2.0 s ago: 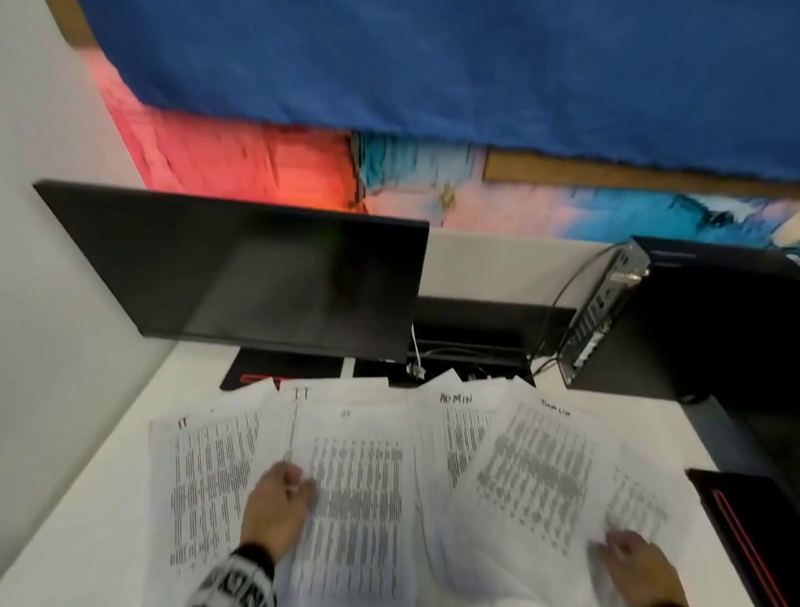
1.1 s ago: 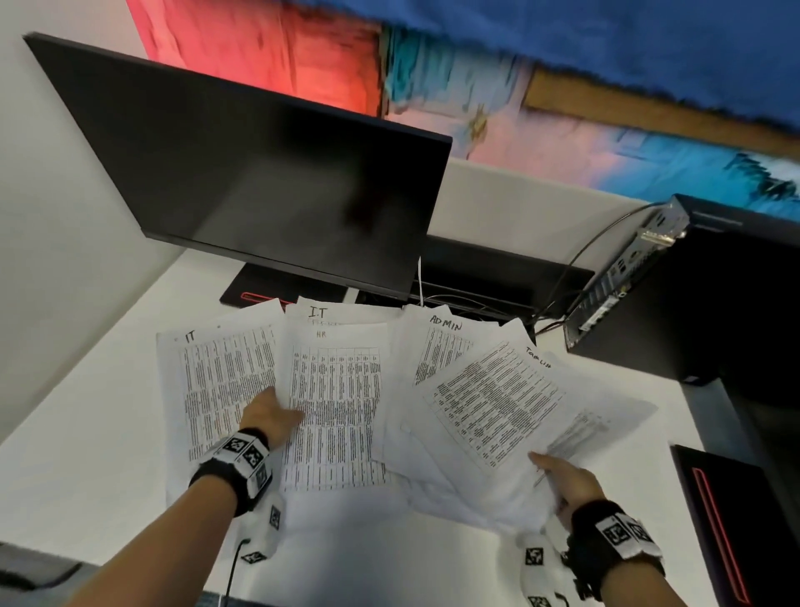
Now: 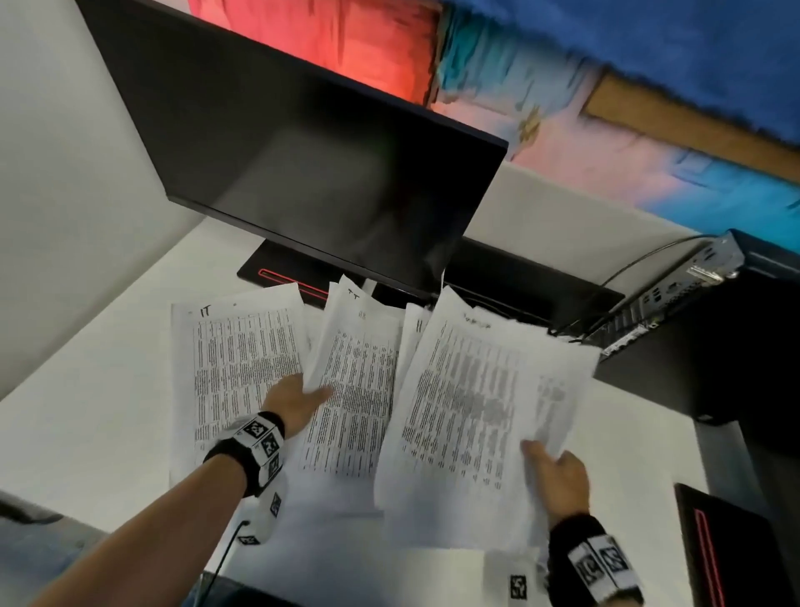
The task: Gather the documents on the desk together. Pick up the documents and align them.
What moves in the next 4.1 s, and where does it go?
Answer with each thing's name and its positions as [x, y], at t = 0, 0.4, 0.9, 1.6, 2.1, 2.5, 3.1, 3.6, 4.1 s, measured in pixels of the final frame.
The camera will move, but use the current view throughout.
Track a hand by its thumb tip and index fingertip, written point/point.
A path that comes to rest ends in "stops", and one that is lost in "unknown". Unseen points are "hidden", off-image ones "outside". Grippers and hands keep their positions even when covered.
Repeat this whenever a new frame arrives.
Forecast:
printed documents headed IT: [240, 375] [240, 375] [240, 375] [272, 403] [281, 376] [241, 302] [353, 396] [372, 410] [386, 402]
printed documents headed Top Up: [469, 411] [442, 425] [505, 406] [402, 443] [377, 432] [380, 427] [432, 480] [454, 468] hidden
left hand: [331, 386]/[318, 397] [325, 407]/[316, 403] [325, 409]/[317, 405] [250, 403]/[186, 408] [303, 406]/[292, 408] [232, 299]/[218, 285] [333, 389]/[312, 366] [348, 402]/[314, 383] [354, 406]/[356, 375]
right hand: [525, 442]/[535, 452] [494, 437]/[522, 450] [573, 439]/[569, 433] [456, 455]/[480, 462] [427, 450]/[439, 444] [440, 456]/[441, 454] [445, 425]/[444, 439] [458, 440]/[461, 452] [444, 432]/[453, 431]

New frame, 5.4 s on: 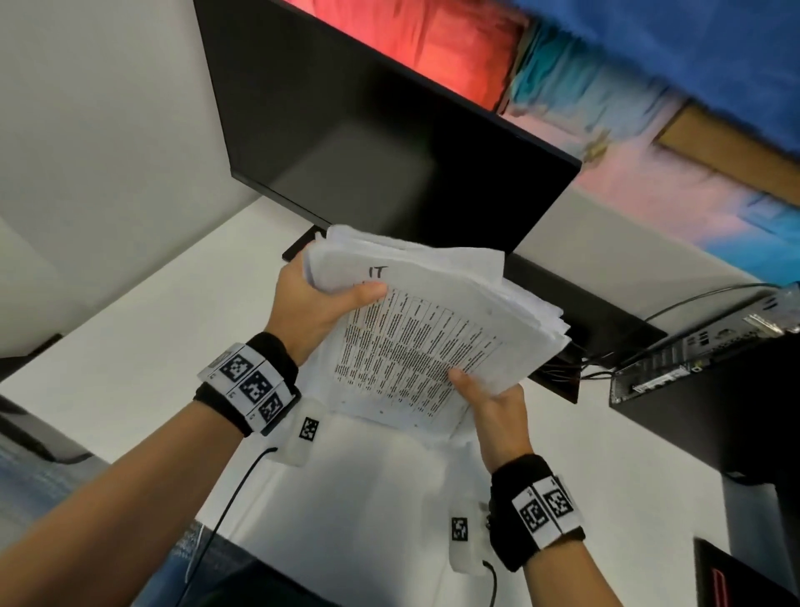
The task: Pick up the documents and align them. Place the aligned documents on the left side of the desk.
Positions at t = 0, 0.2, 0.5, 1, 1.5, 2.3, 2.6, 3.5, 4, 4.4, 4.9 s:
printed documents headed IT: [410, 347] [416, 334] [415, 323] [422, 334] [437, 349] [426, 351] [425, 352] [437, 370] [459, 346] [414, 317] [319, 300]
left hand: [383, 290]/[359, 256] [394, 277]/[362, 236] [385, 262]/[369, 236] [326, 303]/[327, 279] [370, 296]/[363, 276] [349, 261]/[349, 292] [344, 265]/[347, 270] [375, 355]/[360, 315] [402, 303]/[394, 283] [408, 265]/[366, 256] [236, 290]/[236, 308]
right hand: [454, 374]/[460, 352] [458, 376]/[472, 345] [453, 387]/[489, 362] [503, 380]/[496, 361] [515, 387]/[530, 361] [504, 394]/[524, 368] [543, 369]/[526, 365] [507, 430]/[515, 407] [532, 399]/[586, 373] [466, 360]/[462, 347] [353, 338]/[356, 316]

